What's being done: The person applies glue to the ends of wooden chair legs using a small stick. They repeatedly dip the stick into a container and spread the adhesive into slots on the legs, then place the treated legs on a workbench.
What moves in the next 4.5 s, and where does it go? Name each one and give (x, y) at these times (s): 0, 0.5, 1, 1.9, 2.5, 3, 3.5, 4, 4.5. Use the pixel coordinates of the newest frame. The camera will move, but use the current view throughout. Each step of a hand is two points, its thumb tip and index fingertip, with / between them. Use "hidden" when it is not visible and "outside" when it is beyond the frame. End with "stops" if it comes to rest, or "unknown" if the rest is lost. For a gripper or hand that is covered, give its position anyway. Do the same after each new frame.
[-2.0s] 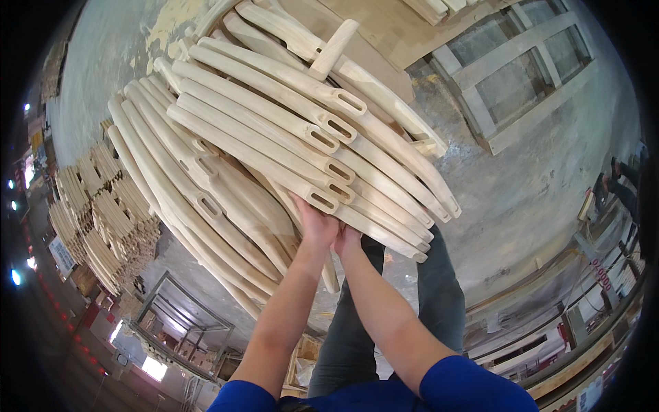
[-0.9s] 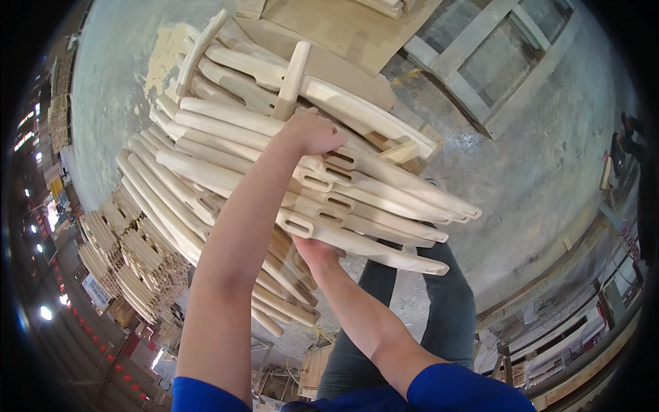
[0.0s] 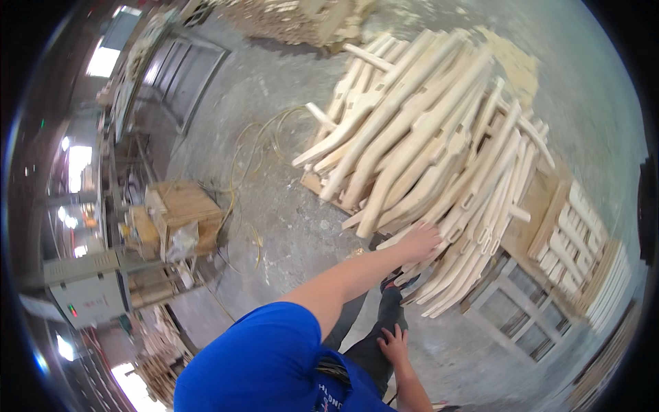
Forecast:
red-handled air blow gun with hose: hidden (170, 202) (170, 202) (166, 199) (186, 227) (254, 250) (450, 286) (442, 289) (466, 308)
left hand: (436, 249)/(440, 240) (297, 304)/(296, 294) (218, 273)/(224, 274) (211, 283)/(221, 283) (155, 243)/(159, 239) (213, 234)/(218, 228) (275, 322)/(276, 316) (277, 340)/(279, 333) (302, 404)/(301, 399)
right hand: (377, 340)/(382, 328) (382, 325)/(389, 321) (251, 202)/(258, 199) (151, 211)/(150, 205) (155, 230)/(161, 232) (214, 278)/(222, 265) (444, 303)/(433, 316) (433, 309)/(427, 324) (455, 343)/(443, 353)

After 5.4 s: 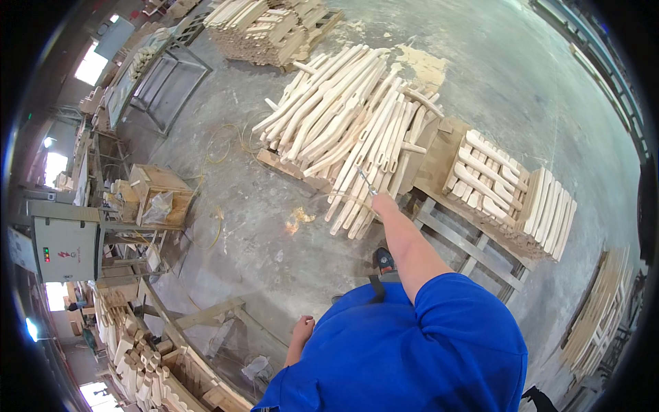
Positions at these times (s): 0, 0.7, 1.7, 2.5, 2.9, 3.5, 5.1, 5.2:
red-handled air blow gun with hose: (372, 190) (371, 179) (420, 179) (406, 185) (384, 173) (397, 177) (404, 188) (406, 187)
left hand: (314, 316)/(312, 311) (321, 347)/(318, 342) (333, 343)/(331, 339) (316, 333)/(316, 330) (312, 329)/(311, 326) (332, 348)/(334, 347) (330, 354)/(332, 353) (330, 355)/(332, 353)
right hand: (374, 199)/(376, 202) (374, 187)/(375, 190) (417, 177)/(422, 188) (407, 186)/(411, 197) (385, 179)/(390, 181) (399, 183)/(406, 187) (407, 195)/(409, 200) (408, 195)/(410, 199)

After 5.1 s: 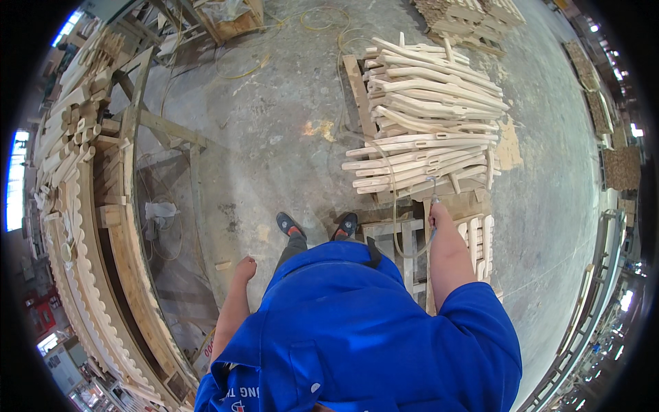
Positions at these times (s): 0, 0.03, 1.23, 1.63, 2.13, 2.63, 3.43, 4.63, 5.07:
red-handled air blow gun with hose: (435, 200) (436, 200) (442, 172) (450, 160) (455, 162) (457, 163) (457, 138) (446, 136) (455, 151)
left hand: (254, 261)/(255, 261) (254, 262)/(255, 261) (249, 258)/(249, 258) (255, 267)/(255, 268) (257, 253)/(257, 255) (252, 243)/(251, 243) (261, 223)/(258, 222) (255, 237)/(253, 235) (252, 211)/(250, 214)
right hand: (431, 206)/(429, 211) (431, 206)/(430, 211) (440, 179)/(438, 184) (448, 165)/(445, 171) (456, 159)/(447, 163) (459, 162)/(451, 164) (453, 138)/(445, 143) (450, 139)/(445, 144) (449, 150)/(444, 155)

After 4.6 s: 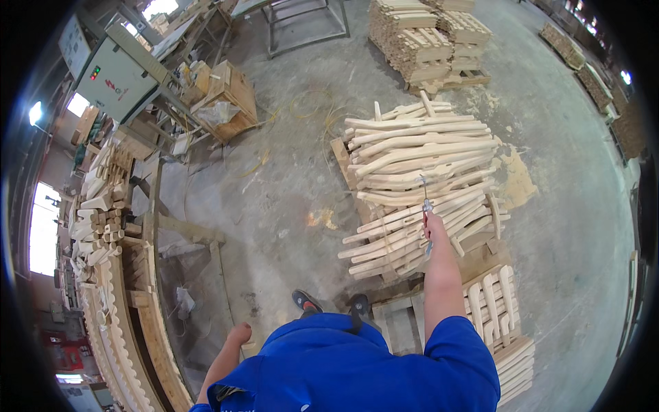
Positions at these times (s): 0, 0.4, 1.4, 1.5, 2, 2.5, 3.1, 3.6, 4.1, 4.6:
red-handled air blow gun with hose: (427, 207) (440, 220) (398, 289) (400, 291) (430, 277) (428, 280) (427, 281) (414, 278) stops
left hand: (251, 327)/(252, 325) (249, 305)/(250, 308) (317, 243)/(318, 241) (332, 253)/(332, 251) (364, 258)/(364, 255) (330, 251)/(329, 246) (260, 256)/(263, 253) (239, 273)/(241, 274) (237, 271)/(240, 270) (240, 270)/(243, 268)
right hand: (433, 208)/(427, 216) (435, 221)/(428, 228) (398, 293)/(384, 290) (400, 295)/(385, 293) (432, 279)/(428, 284) (431, 281)/(425, 288) (425, 282)/(415, 291) (416, 280)/(409, 287) (417, 275)/(411, 280) (415, 276)/(406, 285)

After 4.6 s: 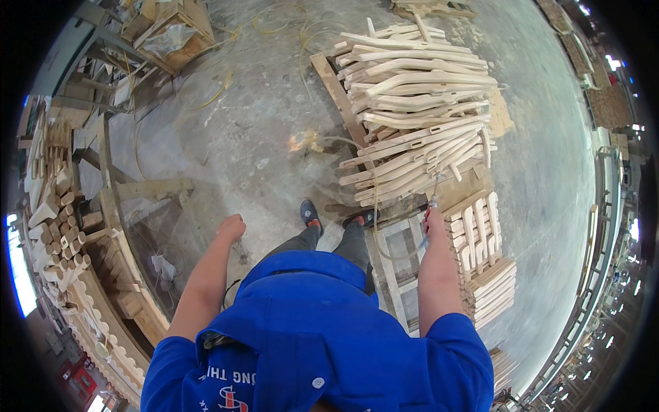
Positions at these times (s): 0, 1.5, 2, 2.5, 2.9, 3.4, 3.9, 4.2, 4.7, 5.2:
red-handled air blow gun with hose: (433, 203) (441, 173) (408, 165) (357, 147) (321, 208) (336, 187) (325, 182) (232, 146) (342, 154) (484, 318)
left hand: (241, 225)/(241, 221) (243, 233)/(243, 229) (297, 204)/(290, 191) (360, 175)/(357, 156) (322, 215)/(313, 189) (322, 194)/(317, 177) (311, 177)/(314, 165) (225, 150)/(232, 136) (361, 152)/(366, 172) (253, 235)/(246, 231)
right hand: (435, 205)/(428, 214) (442, 172)/(437, 181) (400, 168)/(392, 176) (366, 164)/(343, 165) (405, 246)/(408, 242) (399, 228)/(399, 227) (388, 230)/(389, 228) (401, 244)/(400, 241) (348, 191)/(353, 158) (499, 314)/(495, 321)

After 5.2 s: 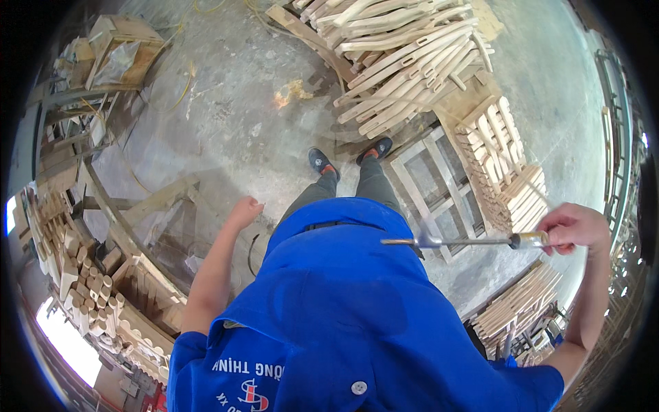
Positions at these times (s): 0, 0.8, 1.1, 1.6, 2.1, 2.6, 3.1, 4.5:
red-handled air blow gun with hose: (527, 240) (517, 199) (465, 220) (490, 195) (397, 172) (394, 178) (368, 162) (440, 70)
left hand: (265, 206)/(257, 204) (284, 200)/(278, 196) (280, 206)/(279, 203) (280, 221)/(275, 217) (302, 219)/(298, 219) (305, 209)/(301, 210) (311, 188)/(307, 192) (329, 140)/(322, 140)
right hand: (542, 235)/(539, 241) (540, 204)/(543, 201) (498, 187)/(500, 183) (509, 194)/(516, 199) (400, 170)/(408, 177) (401, 172)/(411, 179) (375, 163)/(382, 167) (442, 76)/(432, 84)

